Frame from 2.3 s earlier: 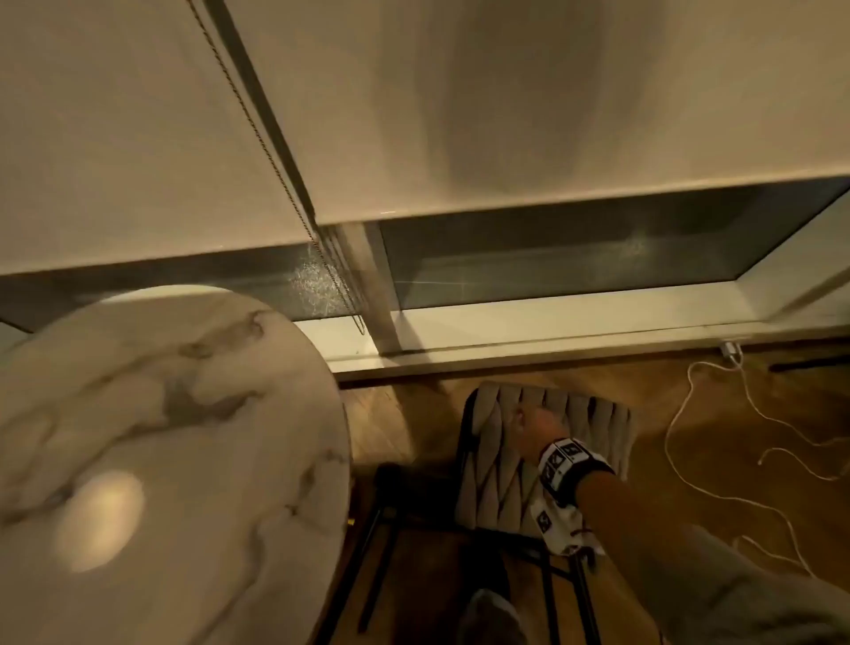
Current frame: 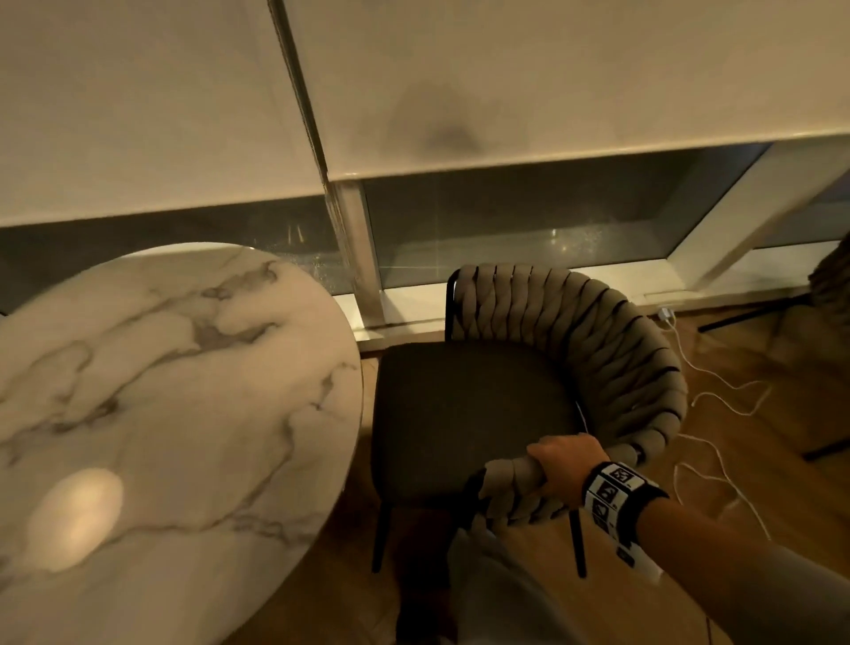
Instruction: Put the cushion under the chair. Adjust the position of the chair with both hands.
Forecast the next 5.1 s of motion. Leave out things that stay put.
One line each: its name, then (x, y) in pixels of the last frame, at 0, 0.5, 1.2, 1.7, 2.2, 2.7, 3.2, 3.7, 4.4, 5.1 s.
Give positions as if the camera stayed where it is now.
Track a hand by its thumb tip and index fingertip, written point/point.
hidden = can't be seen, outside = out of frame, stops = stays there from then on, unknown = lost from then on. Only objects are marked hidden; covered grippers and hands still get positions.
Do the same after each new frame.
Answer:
gray woven-back chair: hidden hidden (543, 459) (527, 450) (494, 396) (461, 351) (459, 347) (435, 338) (428, 347) (428, 349)

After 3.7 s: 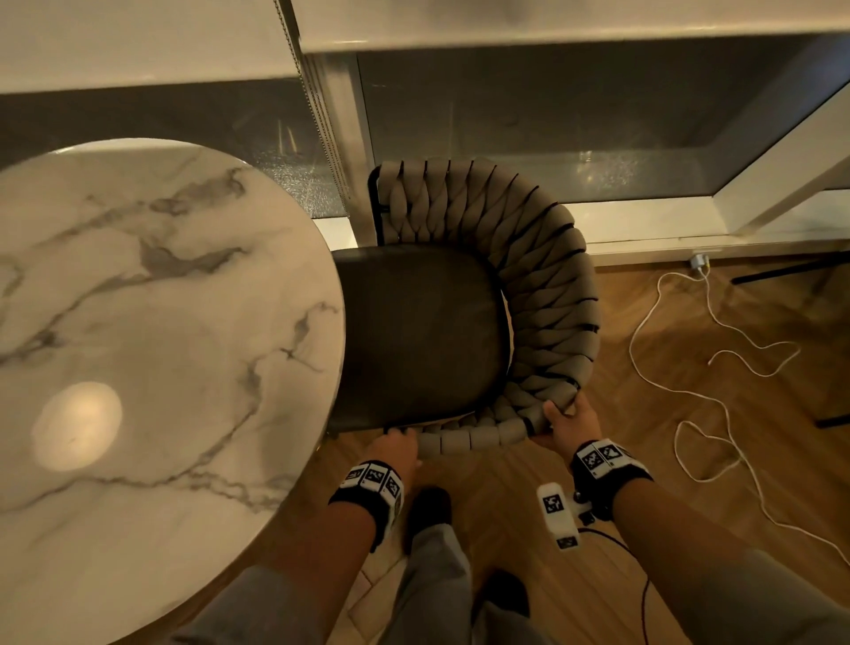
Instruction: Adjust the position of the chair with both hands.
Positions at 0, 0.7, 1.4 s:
left hand: (418, 457)/(406, 431) (405, 477)/(395, 449) (400, 481)/(394, 451)
right hand: (548, 406)/(554, 389) (532, 419)/(552, 405) (532, 430)/(553, 415)

